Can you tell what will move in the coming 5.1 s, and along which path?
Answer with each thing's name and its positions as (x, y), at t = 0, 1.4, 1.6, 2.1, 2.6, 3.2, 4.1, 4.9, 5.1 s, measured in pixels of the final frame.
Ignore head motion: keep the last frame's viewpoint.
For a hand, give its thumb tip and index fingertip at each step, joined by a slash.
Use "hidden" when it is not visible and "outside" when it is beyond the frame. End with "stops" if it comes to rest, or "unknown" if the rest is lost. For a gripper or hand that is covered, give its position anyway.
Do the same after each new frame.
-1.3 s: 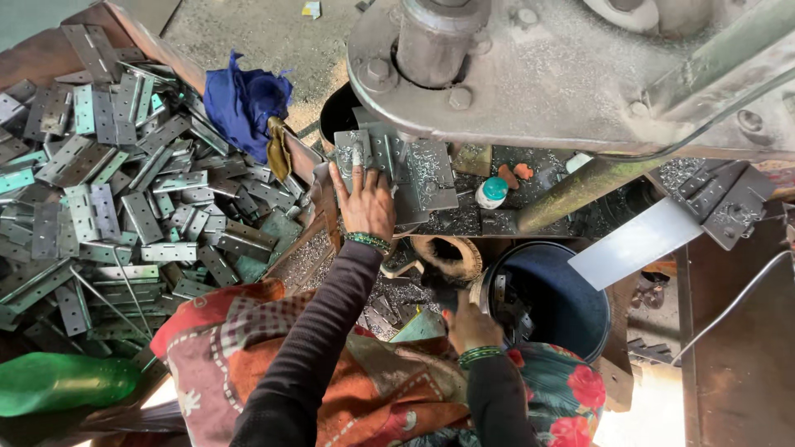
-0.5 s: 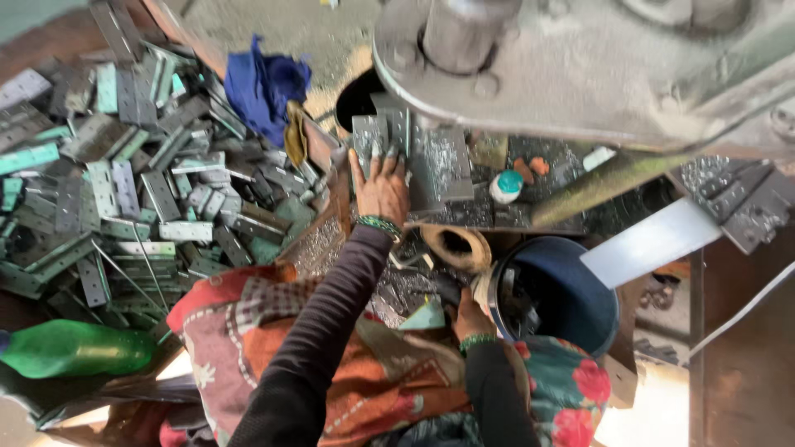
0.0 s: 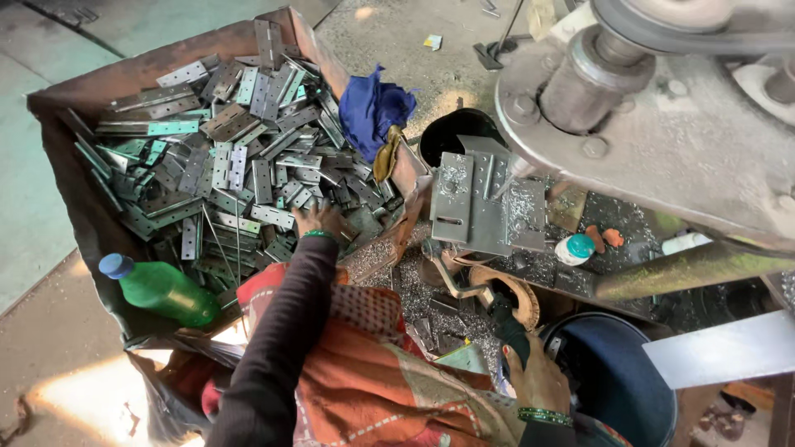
small stack of steel hinges: hidden (367, 207) (391, 215) (481, 228) (484, 216) (485, 208) (482, 211) (484, 196) (484, 193)
left hand: (350, 227)/(343, 202) (365, 199)/(355, 198) (377, 211)/(379, 200) (472, 261)/(482, 228) (478, 243)/(474, 217) (484, 240)/(474, 212) (479, 248)/(476, 217) (474, 223)/(476, 203) (474, 228)/(476, 204)
right hand: (508, 350)/(529, 333) (503, 354)/(525, 342) (501, 355)/(522, 342) (497, 352)/(520, 342) (508, 347)/(525, 338) (504, 351)/(524, 342) (498, 354)/(521, 344) (508, 351)/(528, 337) (492, 356)/(514, 346)

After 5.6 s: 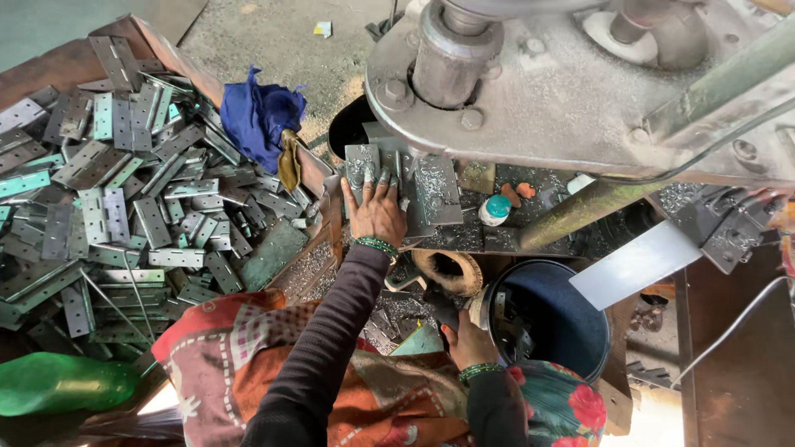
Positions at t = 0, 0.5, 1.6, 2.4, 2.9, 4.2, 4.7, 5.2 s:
black-gripped drill press lever: (443, 309) (449, 301) (452, 299) (441, 313) (449, 294) stops
small stack of steel hinges: (397, 174) (398, 172) (397, 173) (395, 161) (400, 192) (405, 217) (403, 203) (403, 199)
left hand: (395, 208)/(392, 180) (393, 209)/(392, 185) (389, 209)/(390, 186) (391, 193)/(390, 168) (411, 231)/(393, 196) (399, 238)/(389, 203) (401, 237)/(393, 202) (409, 231)/(393, 200)
right hand: (447, 324)/(464, 312) (452, 324)/(468, 307) (455, 319)/(469, 302) (449, 329)/(464, 309) (454, 312)/(468, 296) (451, 316)/(469, 302) stops

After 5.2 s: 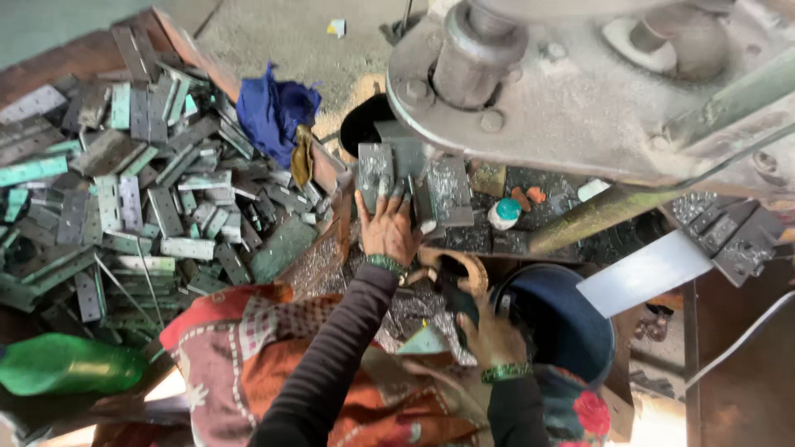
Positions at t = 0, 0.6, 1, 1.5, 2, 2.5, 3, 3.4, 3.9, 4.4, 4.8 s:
black-gripped drill press lever: (460, 299) (460, 306) (449, 310) (450, 310) (457, 305) (457, 300) (457, 313) (448, 316) (458, 310) (465, 303) (458, 308)
small stack of steel hinges: (414, 199) (413, 196) (412, 186) (409, 174) (409, 171) (409, 172) (410, 172) (409, 171) (408, 160) stops
left hand: (418, 231)/(403, 199) (417, 229)/(403, 197) (412, 223)/(405, 191) (400, 207)/(402, 185) (400, 208)/(401, 186) (399, 207)/(403, 184) (400, 211)/(403, 190) (403, 211)/(404, 184) (402, 204)/(401, 179) (361, 224)/(369, 198) (216, 223)/(191, 210)
right hand: (463, 319)/(480, 303) (463, 328)/(477, 310) (450, 328)/(465, 308) (451, 325)/(469, 311) (458, 325)/(474, 310) (464, 320)/(479, 303) (455, 325)/(474, 313) (448, 327)/(462, 314) (458, 327)/(474, 314) (465, 318)/(482, 303) (457, 325)/(472, 312)

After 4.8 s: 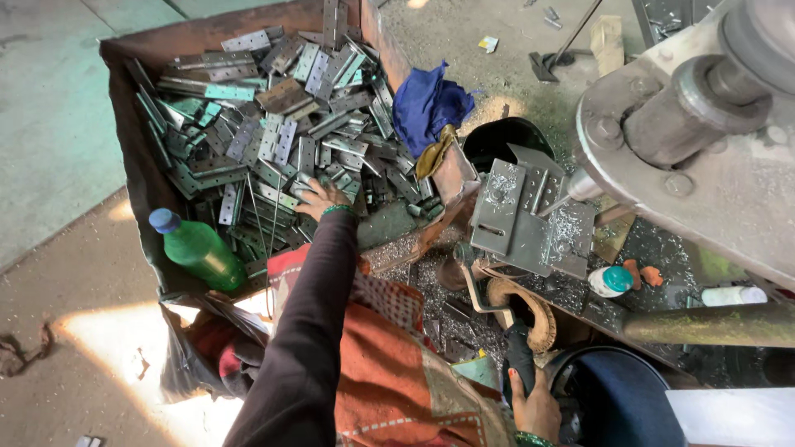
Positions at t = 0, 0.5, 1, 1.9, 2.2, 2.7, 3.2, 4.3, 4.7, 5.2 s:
small stack of steel hinges: hidden hidden hidden (347, 189) (380, 189) (383, 209) (381, 191) (519, 233) (520, 227) (524, 214)
left hand: (338, 187)/(323, 168) (344, 176)/(339, 179) (350, 198)/(339, 166) (358, 198)/(348, 180) (388, 200)/(377, 179) (395, 216)/(383, 200) (380, 199)/(381, 187) (512, 265)/(512, 230) (510, 255)/(521, 233) (508, 246)/(522, 219)
right hand: (512, 372)/(532, 367) (507, 371)/(530, 368) (508, 373)/(532, 369) (506, 373)/(534, 369) (507, 374)/(531, 369) (505, 374)/(527, 371) (502, 372)/(520, 370) (528, 367)/(547, 358) (508, 377)/(530, 371) (511, 372)/(534, 368)

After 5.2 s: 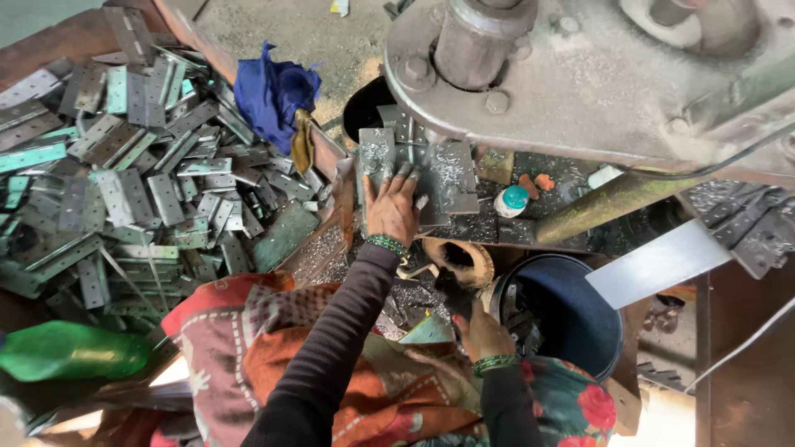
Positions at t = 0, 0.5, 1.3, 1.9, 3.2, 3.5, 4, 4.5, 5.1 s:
small stack of steel hinges: (412, 168) (413, 169) (410, 156) (411, 141) (414, 187) (415, 184) (415, 186) (414, 176) (412, 161)
left hand: (410, 203)/(412, 173) (401, 206)/(404, 179) (400, 194)/(402, 171) (404, 174)/(404, 154) (402, 213)/(405, 192) (407, 217)/(404, 191) (408, 226)/(406, 200) (413, 215)/(408, 186) (400, 201)/(405, 177)
right hand: (457, 315)/(476, 302) (454, 317)/(472, 302) (456, 321)/(472, 308) (454, 318)/(471, 304) (457, 301)/(479, 284) (453, 311)/(468, 297) (461, 314)/(478, 296) (467, 314)/(484, 292) (464, 314)/(480, 299)

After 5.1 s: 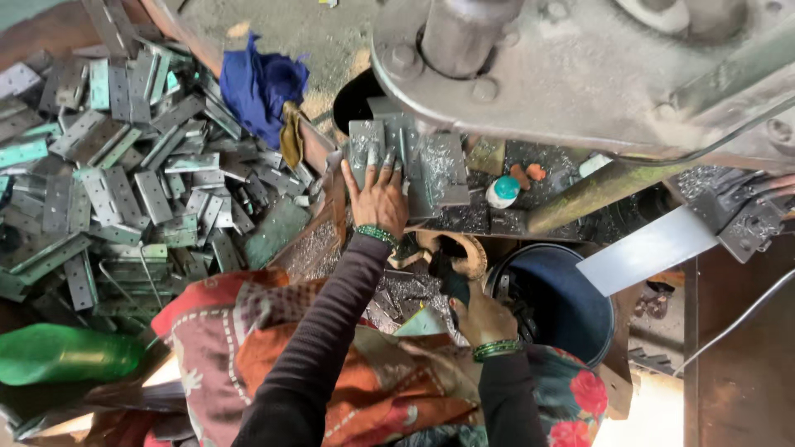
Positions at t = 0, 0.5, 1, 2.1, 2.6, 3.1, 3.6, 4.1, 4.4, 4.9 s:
small stack of steel hinges: (402, 153) (402, 150) (402, 137) (403, 133) (403, 133) (403, 133) (403, 133) (403, 133) hidden hidden
steel hinge: hidden hidden hidden hidden (215, 203) (318, 193) (412, 191) (409, 177) (410, 172) (408, 158)
left hand: (392, 194)/(396, 170) (396, 200)/(395, 170) (401, 189)/(399, 161) (239, 201)/(216, 182) (220, 199)/(197, 186) (317, 202)/(319, 189) (399, 228)/(406, 207) (416, 210)/(403, 183) (409, 205)/(404, 177) (408, 201)/(403, 173)

